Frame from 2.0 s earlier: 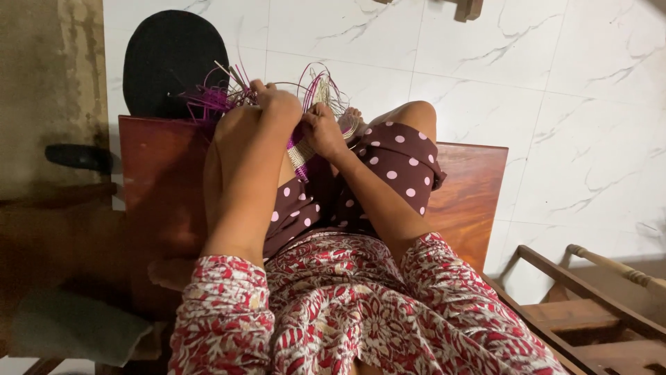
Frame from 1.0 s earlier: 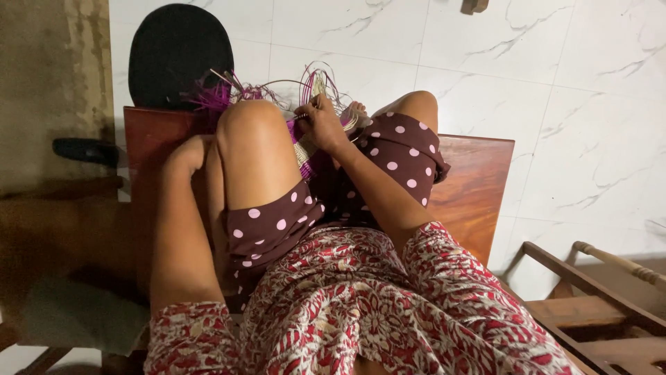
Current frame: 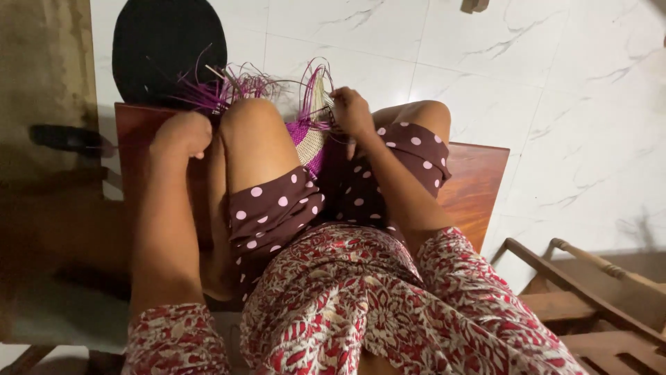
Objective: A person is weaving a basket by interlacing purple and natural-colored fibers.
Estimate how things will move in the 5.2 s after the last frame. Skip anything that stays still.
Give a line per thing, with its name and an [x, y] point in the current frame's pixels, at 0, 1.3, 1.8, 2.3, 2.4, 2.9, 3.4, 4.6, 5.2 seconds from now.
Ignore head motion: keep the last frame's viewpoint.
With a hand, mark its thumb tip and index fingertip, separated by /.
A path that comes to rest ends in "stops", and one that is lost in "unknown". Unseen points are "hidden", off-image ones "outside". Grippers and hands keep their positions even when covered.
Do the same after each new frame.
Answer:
loose purple fiber strands: [117, 149] [143, 148] stops
left hand: [205, 140]/[208, 143] [317, 112]/[305, 101] [295, 40]/[291, 36] [302, 76]/[304, 76] [299, 73]/[296, 60] [304, 89]/[299, 84] [310, 107]/[305, 99] [310, 97]/[306, 94] [301, 79]/[295, 79]
right hand: [332, 101]/[329, 97] [325, 116]/[325, 108] [329, 113]/[327, 111] [346, 85]/[343, 78] [347, 78]/[345, 69] [324, 136]/[329, 136] [329, 116]/[329, 107] [316, 156]/[309, 145] [311, 124]/[321, 120]

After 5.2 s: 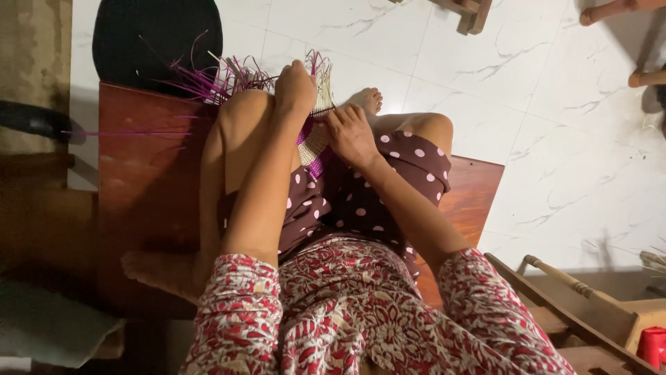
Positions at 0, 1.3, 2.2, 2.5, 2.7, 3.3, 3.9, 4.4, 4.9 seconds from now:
left hand: [310, 76]/[304, 76] [296, 108]/[292, 95] [301, 105]/[294, 107] [307, 107]/[293, 105] [304, 108]/[291, 105] [302, 114]/[294, 118] [301, 116]/[299, 105] [300, 112]/[300, 103] [303, 109]/[298, 108]
right hand: [319, 123]/[329, 120] [300, 111]/[301, 102] [300, 121]/[309, 116] [311, 100]/[311, 108] [310, 97]/[314, 101] [307, 99]/[311, 101] [301, 122]/[307, 117] [312, 95]/[313, 107] [306, 116]/[312, 122]

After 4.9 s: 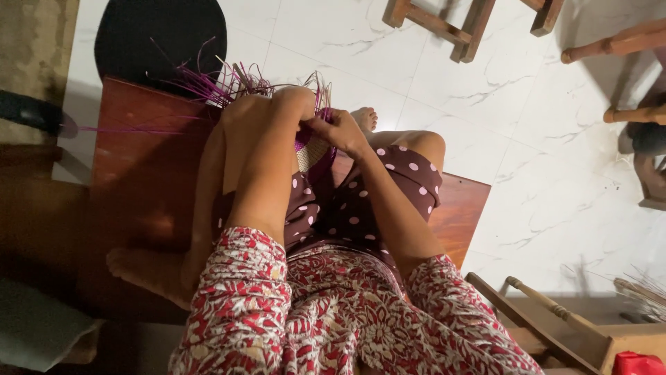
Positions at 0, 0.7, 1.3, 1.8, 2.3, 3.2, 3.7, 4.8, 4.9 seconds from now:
right hand: [309, 126]/[313, 132] [312, 126]/[319, 133] [307, 131]/[312, 131] [305, 130]/[318, 125] [318, 119]/[321, 126] [308, 129]/[319, 128] [311, 109]/[320, 114] [312, 112]/[313, 118] [315, 113]/[322, 115]

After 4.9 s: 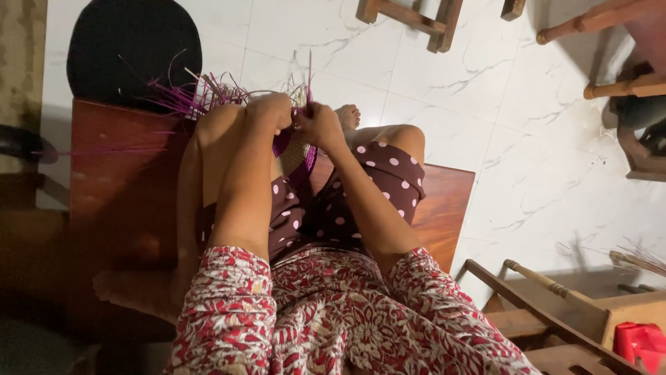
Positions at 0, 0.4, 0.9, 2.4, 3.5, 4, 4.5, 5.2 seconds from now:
right hand: [292, 119]/[300, 120] [291, 138]/[300, 141] [295, 130]/[302, 135] [302, 117]/[307, 131] [301, 127]/[308, 134] [297, 118]/[307, 122] [302, 130]/[310, 126] [300, 123]/[313, 127]

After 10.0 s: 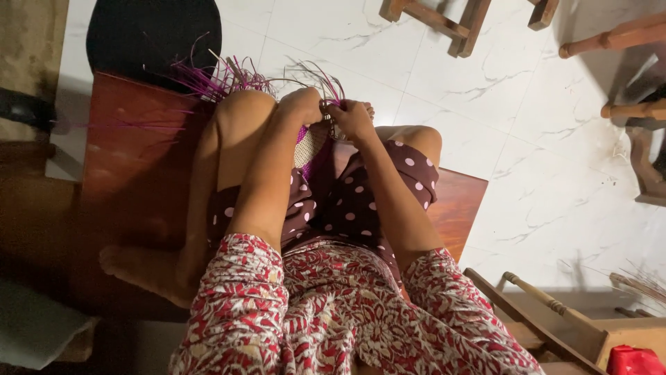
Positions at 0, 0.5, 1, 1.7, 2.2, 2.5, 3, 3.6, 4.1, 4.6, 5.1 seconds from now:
left hand: [315, 117]/[314, 117] [316, 114]/[317, 113] [317, 114]/[318, 114] [318, 113]/[317, 114] [318, 112]/[314, 119] [320, 112]/[315, 119] [319, 113]/[319, 109] [320, 114]/[316, 120] [318, 112]/[317, 115] [325, 109]/[321, 111] [326, 100]/[327, 99]
right hand: [325, 111]/[330, 118] [325, 111]/[335, 114] [325, 104]/[332, 107] [321, 119]/[329, 126] [330, 117]/[337, 120] [329, 115]/[337, 118] [323, 108]/[335, 110] [325, 129]/[335, 140] [327, 110]/[338, 112] [334, 110]/[340, 109] [337, 94]/[330, 98]

